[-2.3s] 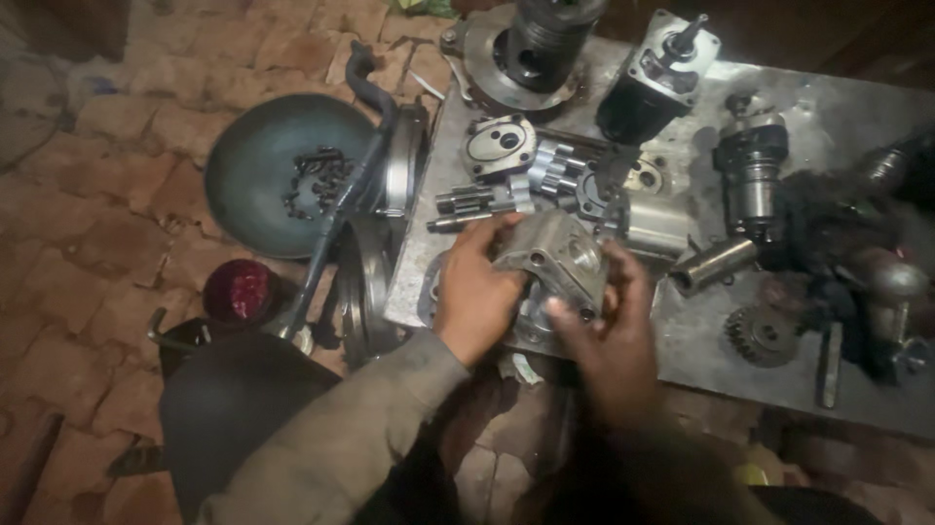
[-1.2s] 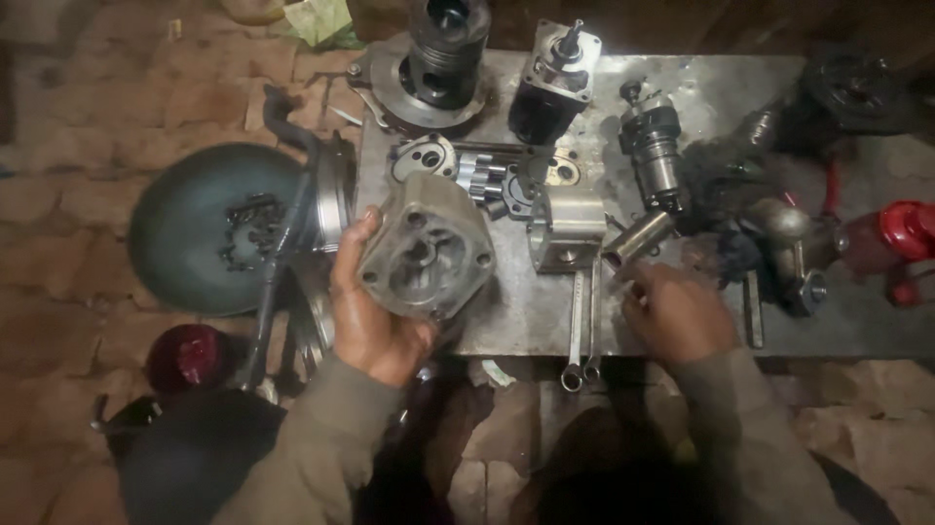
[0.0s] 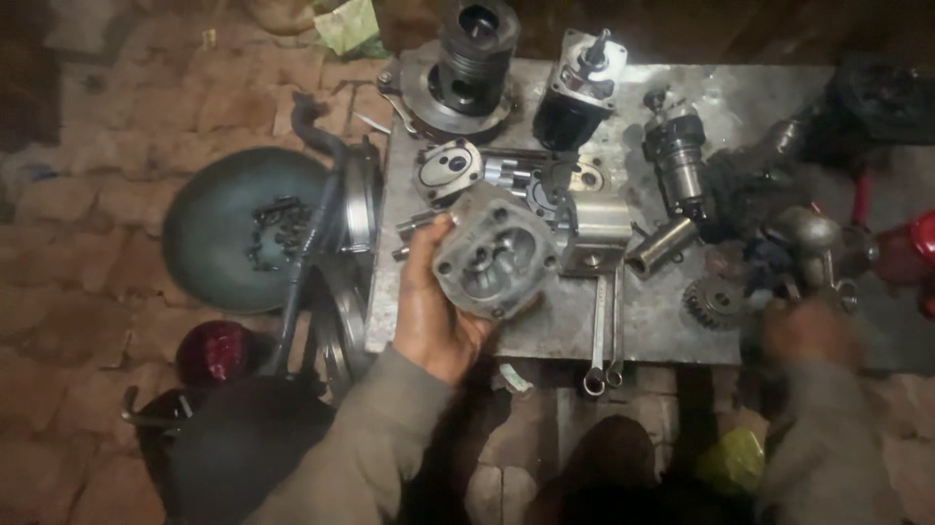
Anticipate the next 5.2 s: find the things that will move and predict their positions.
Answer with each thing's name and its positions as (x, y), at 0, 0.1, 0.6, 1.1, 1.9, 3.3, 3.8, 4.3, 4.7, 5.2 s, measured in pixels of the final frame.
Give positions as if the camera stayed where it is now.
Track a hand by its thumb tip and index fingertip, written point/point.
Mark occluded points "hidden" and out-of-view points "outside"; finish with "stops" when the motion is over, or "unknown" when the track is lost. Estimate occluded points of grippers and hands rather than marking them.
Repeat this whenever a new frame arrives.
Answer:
aluminium gear pump housing: (494, 255) (493, 258) (470, 250) (484, 258) (520, 290) (533, 296) (471, 247) (539, 271) (520, 245) (518, 242)
large L-shaped hex key: (790, 287) (797, 289) (825, 269) (834, 253) (632, 347) (535, 389) (774, 262) (788, 276) (793, 271) (784, 271)
left hand: (434, 219)/(493, 212) (432, 218)/(490, 209) (417, 217)/(475, 208) (431, 224)/(489, 217) (464, 246)/(518, 254) (479, 253)/(524, 266) (473, 243)/(425, 210) (558, 316)/(517, 243) (542, 285)/(508, 212) (540, 272)/(497, 211)
right hand: (775, 310)/(823, 307) (786, 307)/(820, 317) (839, 273)/(821, 286) (866, 254)/(820, 251) (616, 346)/(605, 328) (501, 363)/(498, 333) (770, 264)/(783, 255) (764, 265)/(791, 255) (761, 268)/(783, 261) (751, 265)/(779, 264)

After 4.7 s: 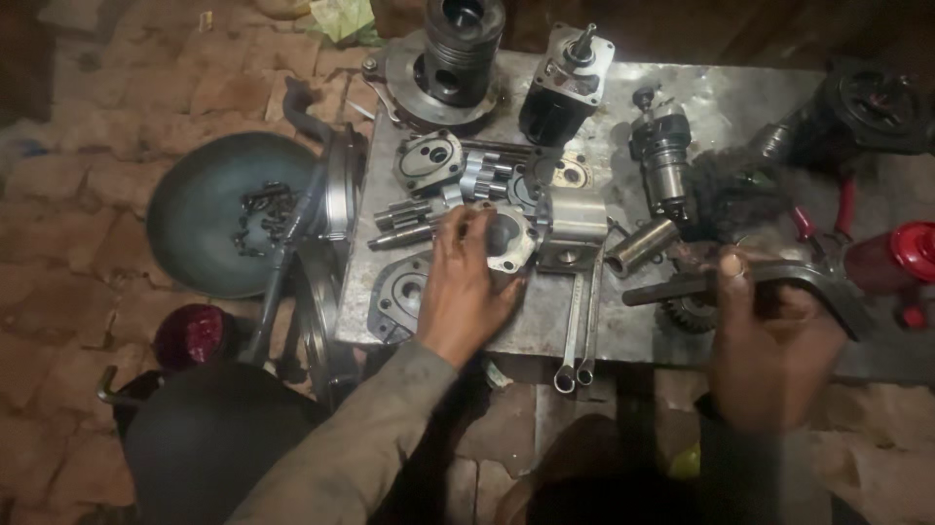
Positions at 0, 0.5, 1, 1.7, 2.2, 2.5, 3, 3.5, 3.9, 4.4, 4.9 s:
aluminium gear pump housing: (500, 241) (497, 238) (427, 129) stops
aluminium gear pump housing: (573, 229) (573, 229) (573, 229) (580, 231) (571, 249) (516, 264) (490, 282) (503, 291) (514, 278) (442, 250) (499, 286)
large L-shaped hex key: (760, 274) (747, 272) (726, 267) (741, 267) (764, 269) (754, 282) (624, 358) (570, 374) (547, 364) (680, 273) (613, 256)
left hand: (519, 282)/(485, 206) (517, 268)/(475, 205) (442, 170)/(414, 94) (575, 265)/(589, 193) (567, 283)/(615, 213) (539, 315)/(502, 209) (434, 242)/(504, 260) (450, 256)/(505, 272) (459, 237)/(510, 259) (455, 253)/(381, 207) (527, 317)/(462, 229)
right hand: (731, 271)/(754, 265) (722, 268)/(750, 269) (683, 268)/(684, 255) (699, 261)/(701, 252) (747, 263)/(746, 251) (782, 259)/(774, 243) (558, 324)/(570, 313) (505, 341)/(507, 302) (481, 337)/(495, 308) (624, 285)/(638, 279) (606, 270)/(630, 254)

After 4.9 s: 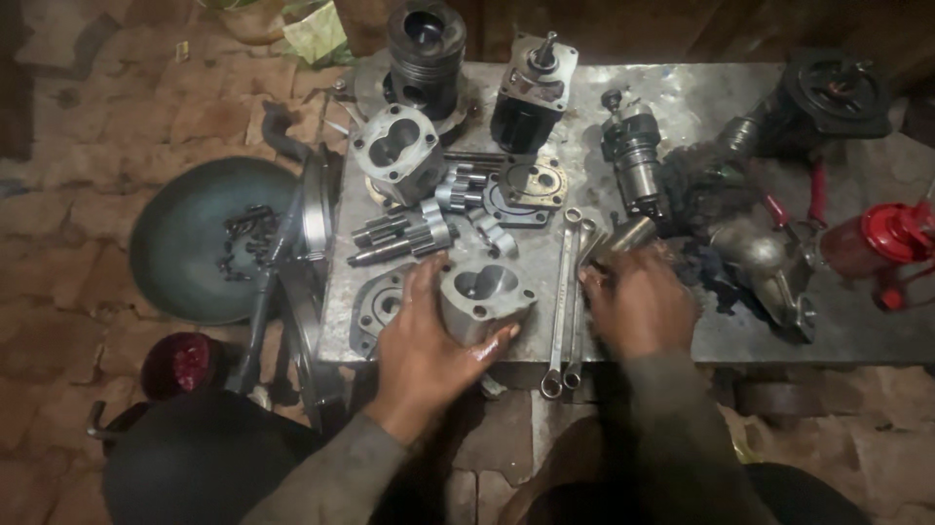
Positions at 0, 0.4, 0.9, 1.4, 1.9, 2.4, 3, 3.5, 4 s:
aluminium gear pump housing: (484, 299) (454, 237) (464, 254) stops
large L-shaped hex key: (596, 258) (591, 275) (611, 296) stops
dark greasy rag: (713, 187) (713, 187) (713, 187) (713, 187) (713, 187) (713, 187) (689, 195) (711, 181) (866, 159)
left hand: (510, 331)/(437, 249) (479, 268)/(416, 211) (487, 299)/(414, 207) (430, 261)/(393, 216) (431, 274)/(392, 242) (456, 290)/(433, 235) (474, 348)/(446, 270) (491, 351)/(463, 263) (471, 364)/(464, 263)
right hand: (587, 275)/(610, 258) (595, 297)/(612, 271) (805, 272)/(828, 258) (887, 475)/(907, 462) outside outside (658, 232)/(714, 176) (688, 225)/(711, 185) outside/(905, 92)

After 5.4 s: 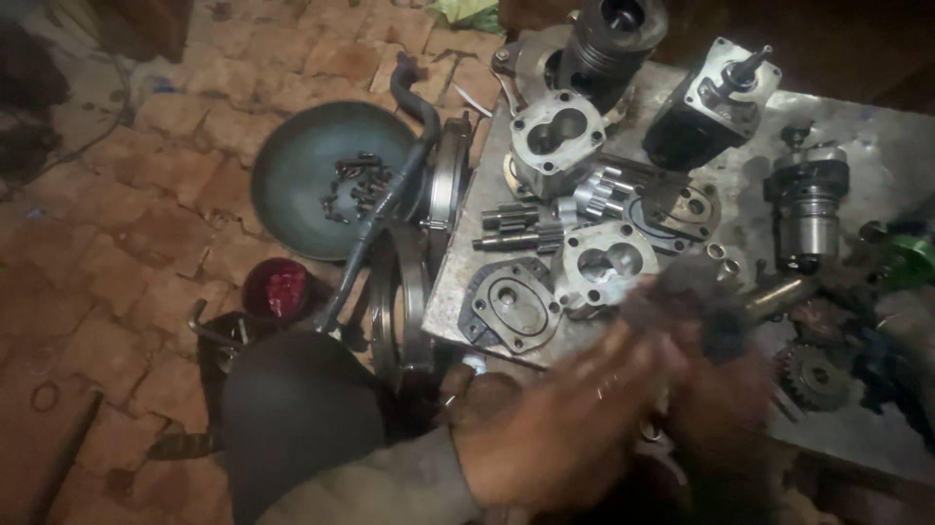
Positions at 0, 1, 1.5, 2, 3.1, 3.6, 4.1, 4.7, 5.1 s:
aluminium gear pump housing: (608, 270) (651, 261) (701, 275) (761, 244) (756, 257) stops
dark greasy rag: (690, 306) (635, 287) (679, 297) (745, 262) (534, 308) (498, 329) (508, 335) (581, 277) (560, 351)
left hand: (619, 425)/(675, 358) (509, 314)/(504, 239) (496, 313)/(491, 244) (497, 311)/(490, 243) (477, 300)/(471, 250) (489, 338)/(485, 259) (477, 347)/(486, 261) (493, 345)/(501, 268) (485, 346)/(489, 263)
right hand: (668, 325)/(673, 294) (636, 315)/(647, 291) (662, 320)/(688, 310) (747, 278)/(764, 255) (534, 335)/(543, 274) (512, 352)/(499, 328) (535, 314)/(516, 288) (591, 284)/(570, 258) (580, 372)/(563, 343)

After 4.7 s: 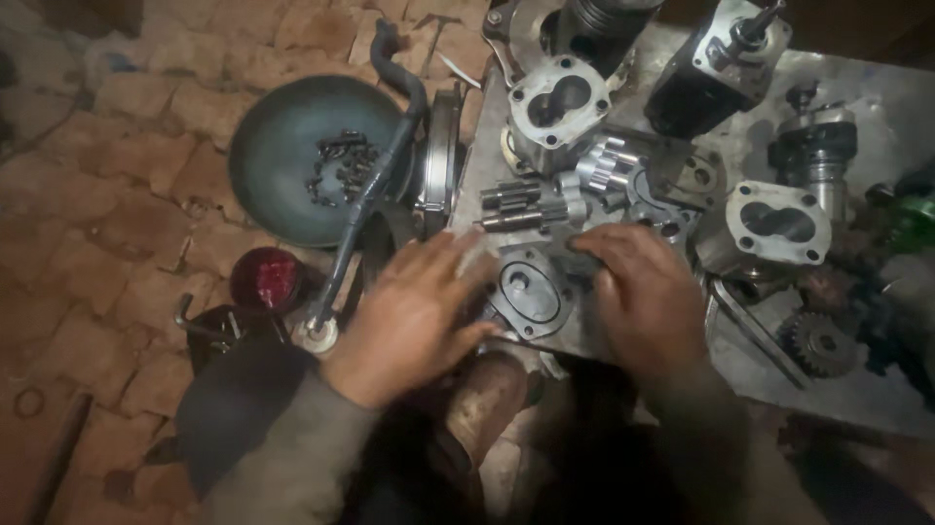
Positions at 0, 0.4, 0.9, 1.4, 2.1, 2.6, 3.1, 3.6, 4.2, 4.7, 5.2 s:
dark greasy rag: (581, 262) (561, 338) (656, 292) (670, 299) (664, 299) (661, 301) (661, 301) (661, 301) (640, 291) (532, 261) (521, 273)
left hand: (493, 339)/(497, 258) (484, 339)/(483, 252) (523, 321)/(516, 322) (513, 330)/(509, 331) (500, 328)/(499, 324) (509, 284)/(506, 269) (510, 280)/(509, 267) (501, 290)/(504, 277) (514, 273)/(507, 248) (477, 334)/(465, 281) (474, 317)/(460, 289)
right hand: (593, 270)/(570, 244) (584, 360)/(565, 331) (673, 325)/(694, 283) (704, 324)/(723, 284) (679, 333)/(697, 295) (575, 366)/(580, 334) (545, 365)/(559, 310) (535, 364)/(551, 299) (617, 312)/(629, 279) (540, 277)/(536, 251) (519, 298)/(526, 278)

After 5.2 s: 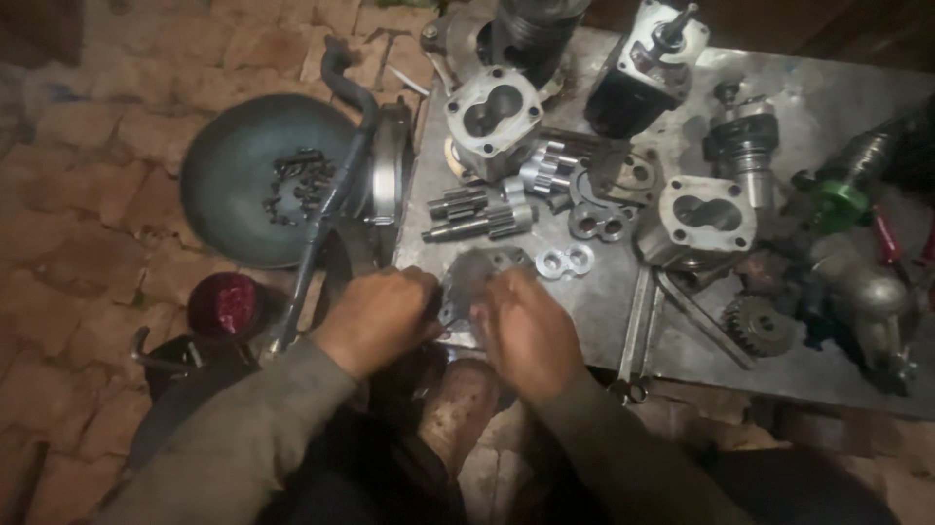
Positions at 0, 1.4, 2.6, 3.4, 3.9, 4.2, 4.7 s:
dark greasy rag: (475, 281) (687, 309) (687, 309) (687, 309) (687, 309) (650, 296) (577, 293)
figure-eight metal bushing block: (564, 261) (581, 282) (568, 305) (561, 334) (548, 315) (548, 308) (535, 325)
left hand: (438, 328)/(422, 302) (534, 331)/(522, 248) (551, 370)/(540, 223) (548, 371)/(540, 303) (546, 333)/(546, 325) (549, 335)/(537, 308) (547, 335)/(527, 314)
right hand: (478, 305)/(485, 285) (613, 284)/(587, 286) (586, 288)/(558, 295) (584, 305)/(551, 316) (581, 301)/(547, 299) (632, 310)/(659, 271) (565, 324)/(559, 291)

